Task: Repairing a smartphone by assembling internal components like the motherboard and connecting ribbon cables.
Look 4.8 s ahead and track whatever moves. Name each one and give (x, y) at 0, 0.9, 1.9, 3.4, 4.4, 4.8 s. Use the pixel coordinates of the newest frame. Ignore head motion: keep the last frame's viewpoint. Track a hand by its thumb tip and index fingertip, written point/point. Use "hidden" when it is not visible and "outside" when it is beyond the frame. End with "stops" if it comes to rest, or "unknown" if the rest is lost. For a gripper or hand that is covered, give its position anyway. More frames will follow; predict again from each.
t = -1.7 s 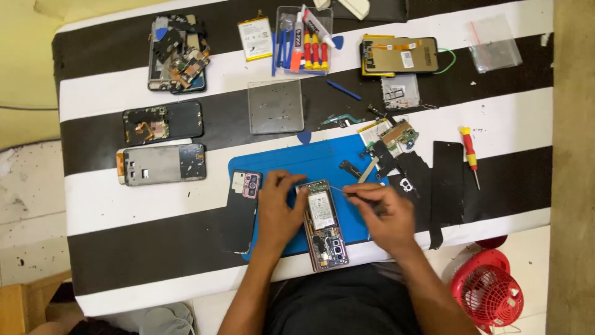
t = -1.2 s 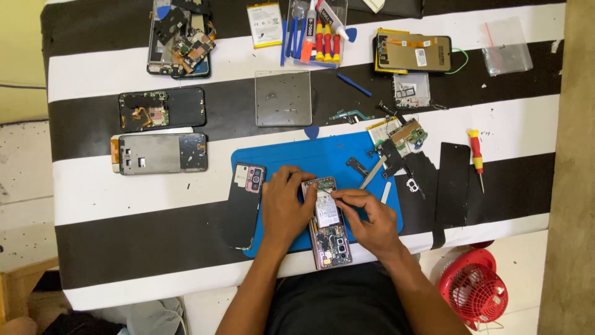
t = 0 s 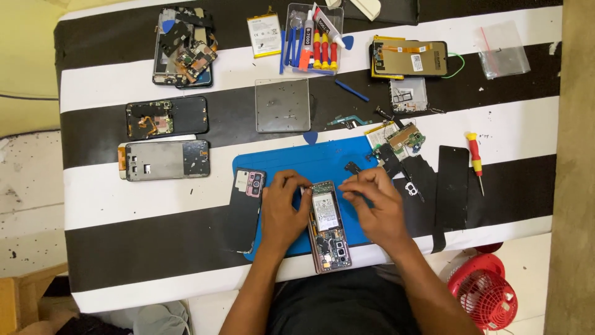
thin black precision tool: (359, 184) (359, 184) (349, 199) (342, 190) (345, 198) (342, 208)
right hand: (348, 189)/(342, 188) (348, 182)/(344, 182) (339, 195)/(335, 193) (332, 186)/(331, 189) (332, 192)/(330, 193) (327, 198)/(326, 198)

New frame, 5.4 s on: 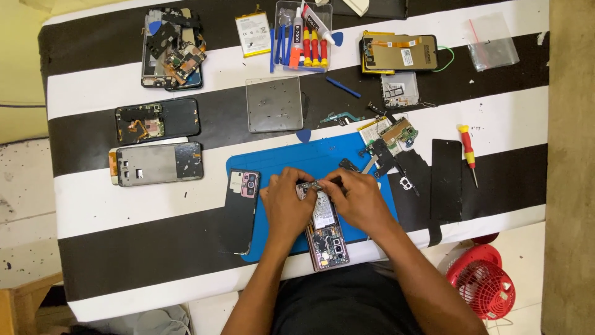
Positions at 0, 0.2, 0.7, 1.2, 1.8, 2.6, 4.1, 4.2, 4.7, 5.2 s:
thin black precision tool: (335, 182) (333, 177) (339, 173) (335, 181) (331, 159) (357, 186) (346, 186) (347, 185) (355, 179) (353, 182)
right hand: (325, 179)/(324, 184) (321, 176)/(321, 180) (328, 176)/(324, 180) (322, 179)/(322, 183) (322, 163)/(324, 174) (346, 182)/(341, 186) (339, 181)/(332, 187) (339, 181)/(333, 186) (346, 174)/(342, 179) (343, 176)/(340, 183)

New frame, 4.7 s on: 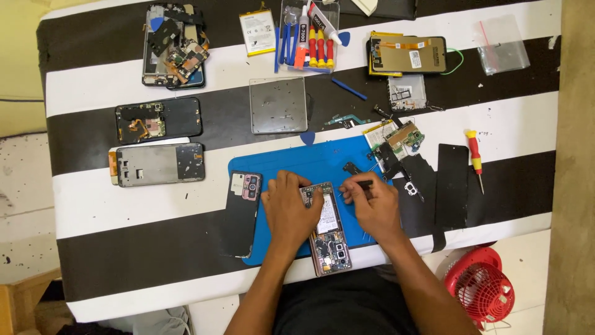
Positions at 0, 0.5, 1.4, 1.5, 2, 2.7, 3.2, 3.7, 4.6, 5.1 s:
thin black precision tool: (360, 184) (358, 188) (348, 197) (341, 205) (355, 178) (353, 191) (346, 199) (345, 199) (358, 197) (342, 191)
left hand: (318, 191)/(307, 189) (323, 190)/(308, 189) (324, 189)/(311, 187) (325, 189)/(312, 188) (324, 188)/(313, 187) (322, 188)/(313, 187) (321, 190)/(312, 187) (322, 189)/(313, 187) (324, 206)/(307, 185) (314, 205)/(303, 183)
right hand: (350, 179)/(346, 184) (348, 181)/(344, 188) (339, 191)/(333, 194) (340, 197)/(333, 197) (343, 177)/(339, 182) (345, 185)/(339, 185) (334, 190)/(332, 191) (334, 190)/(331, 191) (346, 188)/(343, 190) (333, 185)/(326, 189)

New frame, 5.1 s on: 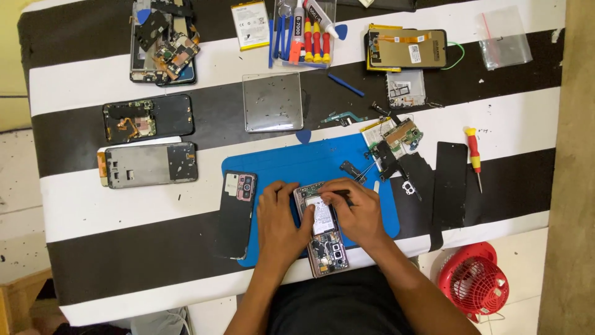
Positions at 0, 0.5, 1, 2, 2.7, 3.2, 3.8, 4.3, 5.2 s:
thin black precision tool: (338, 194) (332, 197) (322, 172) (324, 218) (343, 209) (340, 211) (347, 211) (349, 212) (346, 204)
left hand: (310, 206)/(298, 185) (310, 206)/(298, 187) (308, 206)/(297, 188) (303, 196)/(298, 191) (304, 194)/(297, 190) (310, 193)/(299, 190) (311, 196)/(310, 194) stops
right hand: (329, 187)/(322, 192) (319, 190)/(315, 197) (312, 176)/(311, 183) (323, 209)/(309, 209) (331, 198)/(325, 203) (328, 201)/(323, 205) (332, 201)/(329, 202) (333, 202)/(328, 204) (334, 194)/(328, 198)

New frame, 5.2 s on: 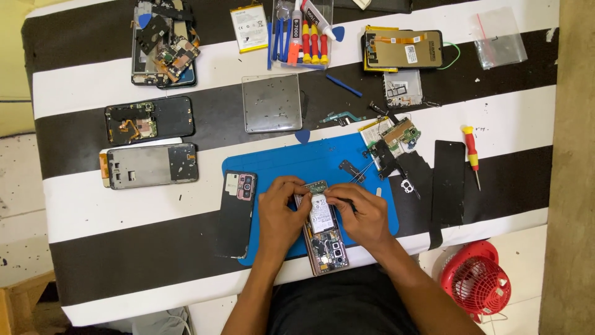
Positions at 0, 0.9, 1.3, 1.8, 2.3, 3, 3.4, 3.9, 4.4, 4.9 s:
thin black precision tool: (345, 201) (345, 199) (345, 198) (335, 185) (343, 192) (344, 194) (340, 190) (332, 184) (325, 164) (320, 158)
left hand: (308, 192)/(308, 195) (307, 191)/(308, 194) (305, 190)/(307, 193) (307, 193)/(307, 195) (305, 192)/(307, 194) (309, 190)/(307, 195) (310, 190)/(307, 195) (309, 192)/(304, 169) (310, 192)/(307, 171) (312, 192)/(310, 170)
right hand: (333, 192)/(327, 196) (333, 190)/(327, 194) (333, 189)/(328, 193) (325, 180)/(323, 187) (333, 184)/(325, 189) (332, 185)/(326, 191) (333, 182)/(324, 189) (325, 179)/(320, 187) (319, 173)/(318, 178) (315, 167)/(315, 174)

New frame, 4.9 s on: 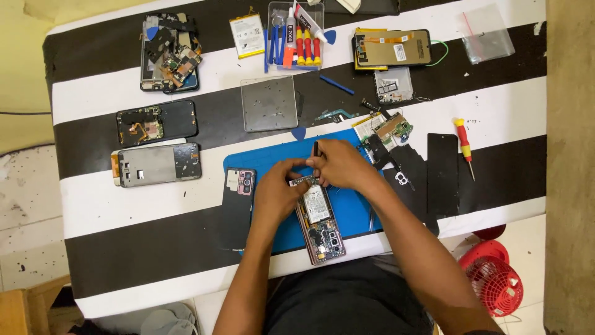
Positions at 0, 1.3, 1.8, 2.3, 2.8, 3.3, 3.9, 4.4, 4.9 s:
thin black precision tool: (315, 152) (326, 181) (319, 171) (320, 173) stops
left hand: (309, 184)/(307, 164) (280, 183)/(284, 163) (288, 182)/(292, 178) stops
right hand: (311, 161)/(311, 167) (314, 175)/(312, 179) (309, 171)/(306, 171) (311, 170)/(315, 173) (308, 173)/(313, 177) stops

